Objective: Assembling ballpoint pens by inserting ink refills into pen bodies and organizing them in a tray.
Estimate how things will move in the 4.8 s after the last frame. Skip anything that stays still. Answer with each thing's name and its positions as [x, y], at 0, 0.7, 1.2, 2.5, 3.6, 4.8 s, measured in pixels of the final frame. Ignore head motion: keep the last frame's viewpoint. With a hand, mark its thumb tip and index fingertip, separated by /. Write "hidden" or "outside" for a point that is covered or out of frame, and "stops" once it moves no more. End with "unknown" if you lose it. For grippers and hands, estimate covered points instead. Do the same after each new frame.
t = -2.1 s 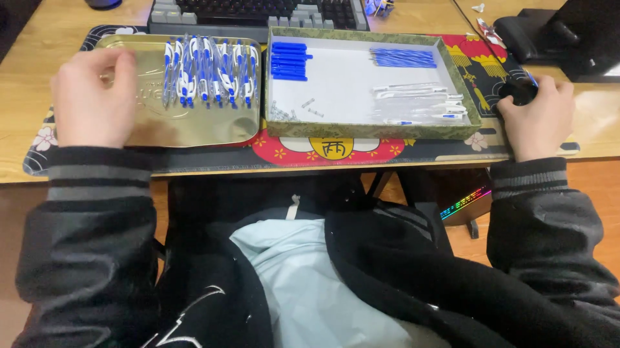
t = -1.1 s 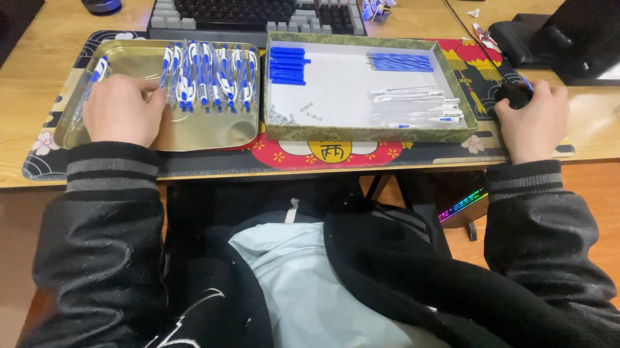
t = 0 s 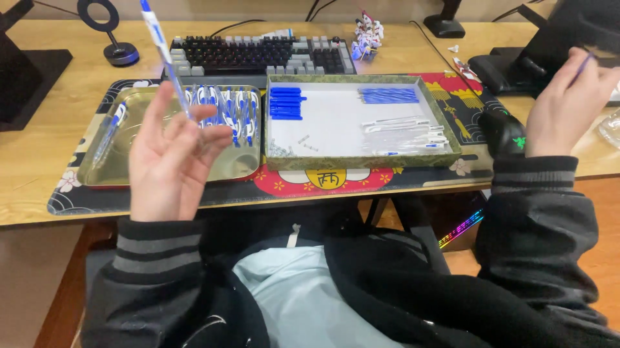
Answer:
clear pen with white clip: [170, 68] [248, 169] [251, 145] [267, 158] [295, 197] [290, 198]
thin blue ink refill: [580, 70] [338, 134] [305, 158] [315, 132] [346, 79] [281, 70]
blue pen plunger: [145, 6] [187, 77] [212, 119] [242, 122] [304, 118] [274, 91]
left hand: [194, 127]/[171, 81] [244, 130]/[253, 121] [240, 127]/[237, 136] [269, 147]/[264, 137] [302, 178]/[308, 173] [298, 178]/[305, 175]
right hand: [583, 58]/[570, 50] [312, 124]/[287, 124] [280, 150]/[261, 144] [295, 134]/[273, 142] [314, 97]/[309, 102] [295, 84]/[293, 92]

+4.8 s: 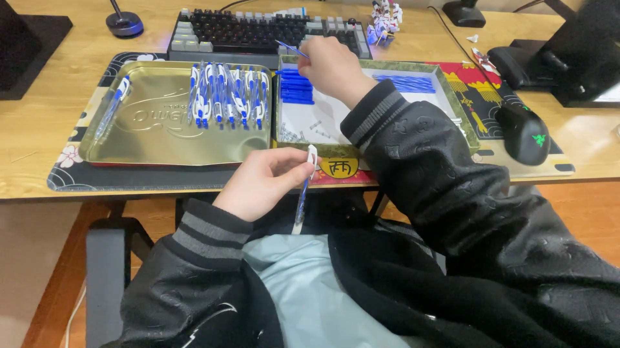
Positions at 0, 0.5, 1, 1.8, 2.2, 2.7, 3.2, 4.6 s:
clear pen with white clip: [304, 187] [305, 188] [304, 187] [304, 187] [305, 187] [301, 170] [329, 103] [291, 103]
thin blue ink refill: [296, 51] [282, 60] [304, 62] [301, 69] [301, 69] [322, 51] [398, 56] hidden
blue pen plunger: [288, 72] [273, 80] [294, 75] stops
left hand: [313, 166]/[319, 163] [313, 166]/[320, 163] [312, 166]/[319, 163] [312, 167]/[319, 166] [313, 165]/[319, 165] [294, 151]/[294, 134] [284, 135]/[284, 126] [336, 205]/[342, 198]
right hand: [310, 67]/[307, 75] [291, 72]/[287, 80] [312, 73]/[308, 79] [304, 83]/[305, 89] [303, 85]/[304, 91] [299, 70]/[303, 85] [359, 92]/[352, 85] [285, 141]/[285, 137]

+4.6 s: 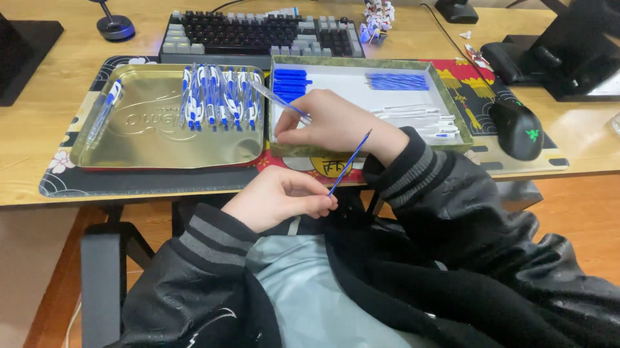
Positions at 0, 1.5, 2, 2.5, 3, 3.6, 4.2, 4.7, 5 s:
clear pen with white clip: [283, 102] [284, 78] [322, 54] [390, 71] [401, 74] [401, 73] [406, 109] [410, 113] [412, 113]
thin blue ink refill: hidden hidden hidden hidden hidden hidden [420, 98] [438, 98] [444, 99]
thin blue ink refill: [350, 163] [281, 107] [291, 79] [381, 85] [391, 83] hidden hidden hidden hidden
left hand: [330, 204]/[336, 197] [296, 146]/[307, 143] [298, 149]/[310, 139] [300, 155]/[314, 149] [301, 158]/[315, 152] [301, 157]/[315, 153] [301, 159]/[316, 155] [301, 159]/[316, 156] [282, 149]/[298, 145]
right hand: [277, 141]/[277, 137] [269, 108]/[269, 118] [305, 102]/[302, 98] [393, 82]/[396, 88] [407, 85]/[415, 92] [401, 88]/[407, 96] [402, 116]/[403, 119] [414, 123]/[419, 121] [423, 122]/[424, 124]

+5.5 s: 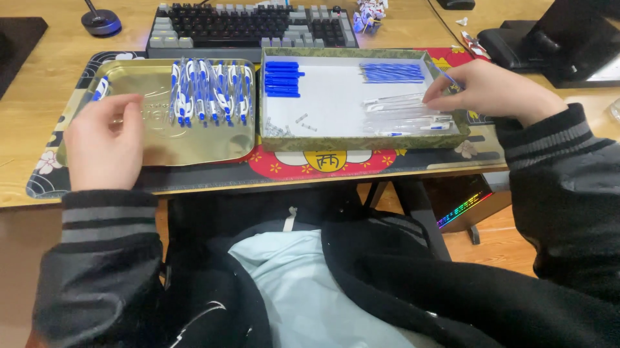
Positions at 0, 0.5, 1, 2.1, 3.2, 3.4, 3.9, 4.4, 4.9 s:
clear pen with white clip: [97, 96] [95, 99] [105, 112] [269, 123] [261, 130] [261, 125] [264, 129] [273, 135] [288, 155]
thin blue ink refill: [452, 82] [441, 59] [459, 18] [343, 103] [324, 137] [319, 132] [326, 136] [323, 109] [325, 105]
blue pen plunger: hidden hidden hidden hidden [228, 92] [233, 84] [234, 86] [253, 102] [302, 111]
left hand: [129, 105]/[142, 102] [129, 114]/[112, 115] [91, 129]/[99, 111] [266, 127]/[271, 117] [264, 123]/[262, 116] [271, 122]/[268, 111] [269, 124]/[269, 113] [284, 133]/[278, 121] [299, 148]/[297, 134]
right hand: [428, 107]/[429, 106] [412, 82]/[420, 94] [441, 34]/[427, 56] [318, 101]/[296, 102] [286, 128]/[269, 124] [288, 131]/[274, 130] [287, 128]/[275, 122] [301, 116]/[286, 109] [310, 118]/[288, 109]

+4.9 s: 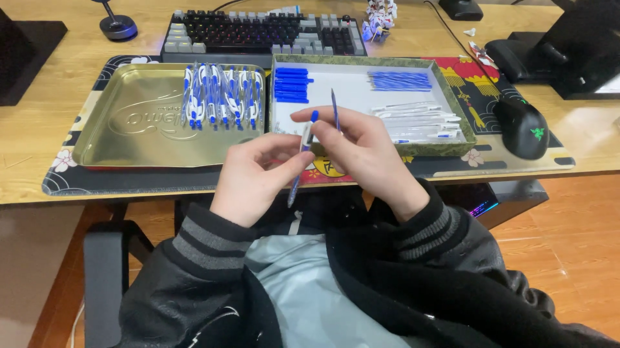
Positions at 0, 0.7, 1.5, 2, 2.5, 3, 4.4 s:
clear pen with white clip: [302, 159] [315, 186] [312, 189] [311, 190] [303, 178] [287, 105] [284, 112]
thin blue ink refill: [336, 112] [379, 64] [287, 53] [287, 61] [291, 48] [324, 78] hidden
blue pen plunger: [315, 117] [335, 86] [283, 70] stops
left hand: [309, 153]/[307, 140] [317, 178]/[326, 168] [316, 182]/[324, 172] [315, 181]/[324, 172] [299, 167]/[302, 130] [239, 115]/[236, 108] [322, 199]/[330, 195]
right hand: [320, 125]/[300, 115] [349, 81]/[344, 83] [292, 71]/[292, 75] [291, 77]/[294, 80] [291, 61]/[303, 76] [305, 112]/[287, 86] [284, 136]/[281, 134]

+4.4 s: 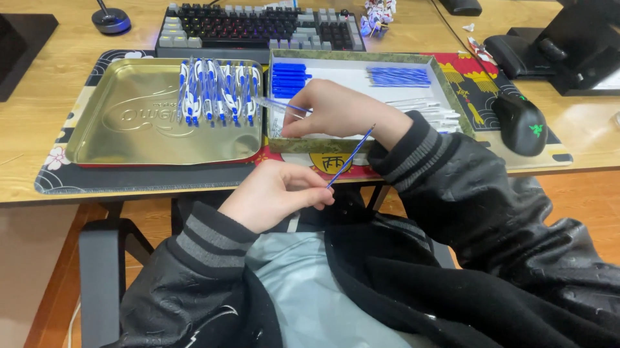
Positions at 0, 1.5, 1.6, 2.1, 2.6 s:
clear pen with white clip: [286, 108] [381, 31] [384, 49] [396, 67] [406, 65]
thin blue ink refill: [351, 158] [361, 40] [369, 61] [392, 86] [395, 87]
left hand: [325, 195]/[333, 191] [299, 146]/[315, 149] [300, 148]/[314, 150] [302, 152]/[317, 156] [305, 153]/[317, 159]
right hand: [286, 133]/[283, 130] [368, 55]/[371, 57] [380, 67]/[379, 67] [406, 79]/[410, 94] [405, 76]/[417, 86]

